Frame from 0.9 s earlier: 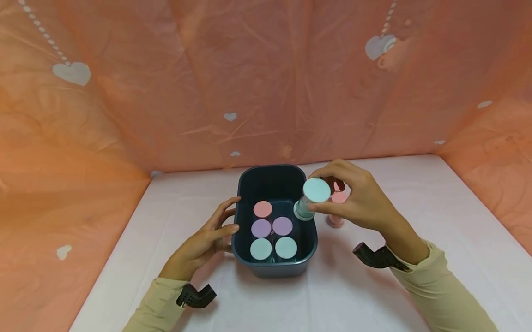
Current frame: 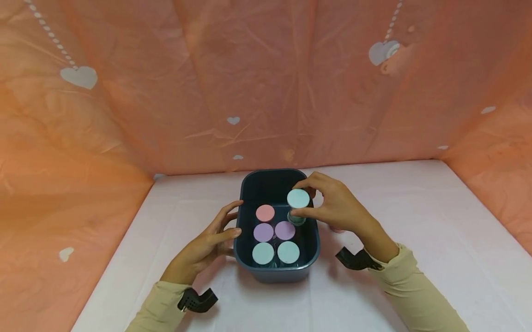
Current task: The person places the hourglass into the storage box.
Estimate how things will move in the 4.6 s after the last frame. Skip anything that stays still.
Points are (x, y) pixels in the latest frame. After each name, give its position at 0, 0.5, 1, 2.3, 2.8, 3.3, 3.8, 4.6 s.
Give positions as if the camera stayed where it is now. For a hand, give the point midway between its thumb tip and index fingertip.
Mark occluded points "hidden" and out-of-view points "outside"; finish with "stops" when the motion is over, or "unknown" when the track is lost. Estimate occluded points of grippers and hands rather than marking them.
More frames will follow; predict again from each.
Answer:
mint green hourglass: (298, 206) (285, 208) (285, 215) stops
pink hourglass: (343, 207) (343, 207) (343, 207) (343, 207) (343, 207) (343, 207) (339, 214) (337, 219)
right hand: (290, 205) (278, 211) (279, 216) (281, 214) (293, 199) (324, 185) (336, 201) (335, 217)

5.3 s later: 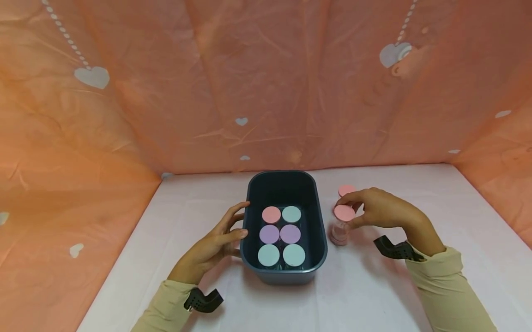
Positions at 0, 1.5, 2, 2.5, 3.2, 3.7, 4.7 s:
pink hourglass: (341, 224) (341, 203) (342, 197) (340, 192) (339, 183) (322, 184) (288, 189)
right hand: (338, 220) (335, 198) (336, 189) (336, 183) (335, 172) (317, 172) (280, 182)

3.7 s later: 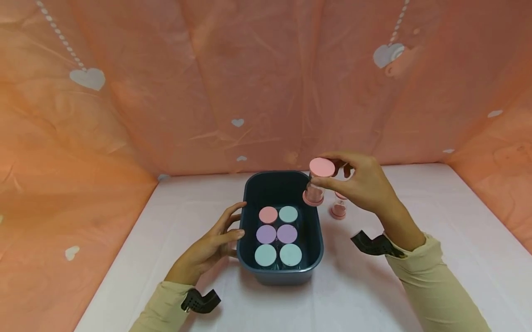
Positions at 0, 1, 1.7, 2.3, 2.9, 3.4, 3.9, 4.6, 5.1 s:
pink hourglass: (318, 182) (284, 188) (276, 197) (276, 202) stops
pink hourglass: (340, 206) (340, 206) (340, 206) (340, 206) (340, 206) (340, 206) (340, 206) (336, 195) (336, 196)
right hand: (313, 171) (277, 182) (268, 197) (269, 200) (276, 194) (309, 185) (338, 190) (337, 194) (334, 195)

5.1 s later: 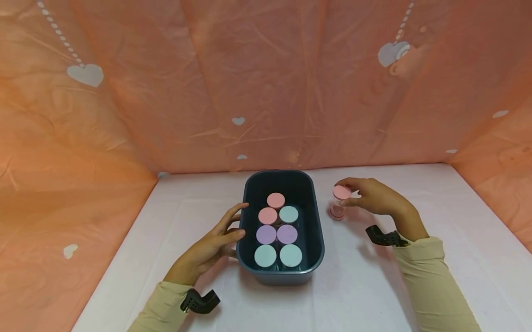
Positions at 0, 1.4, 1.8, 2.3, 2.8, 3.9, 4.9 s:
pink hourglass: (340, 202) (338, 187) (339, 183) (328, 182) (311, 190) (298, 188) (297, 196)
right hand: (336, 195) (336, 177) (339, 172) (331, 171) (312, 181) (291, 184) (286, 200)

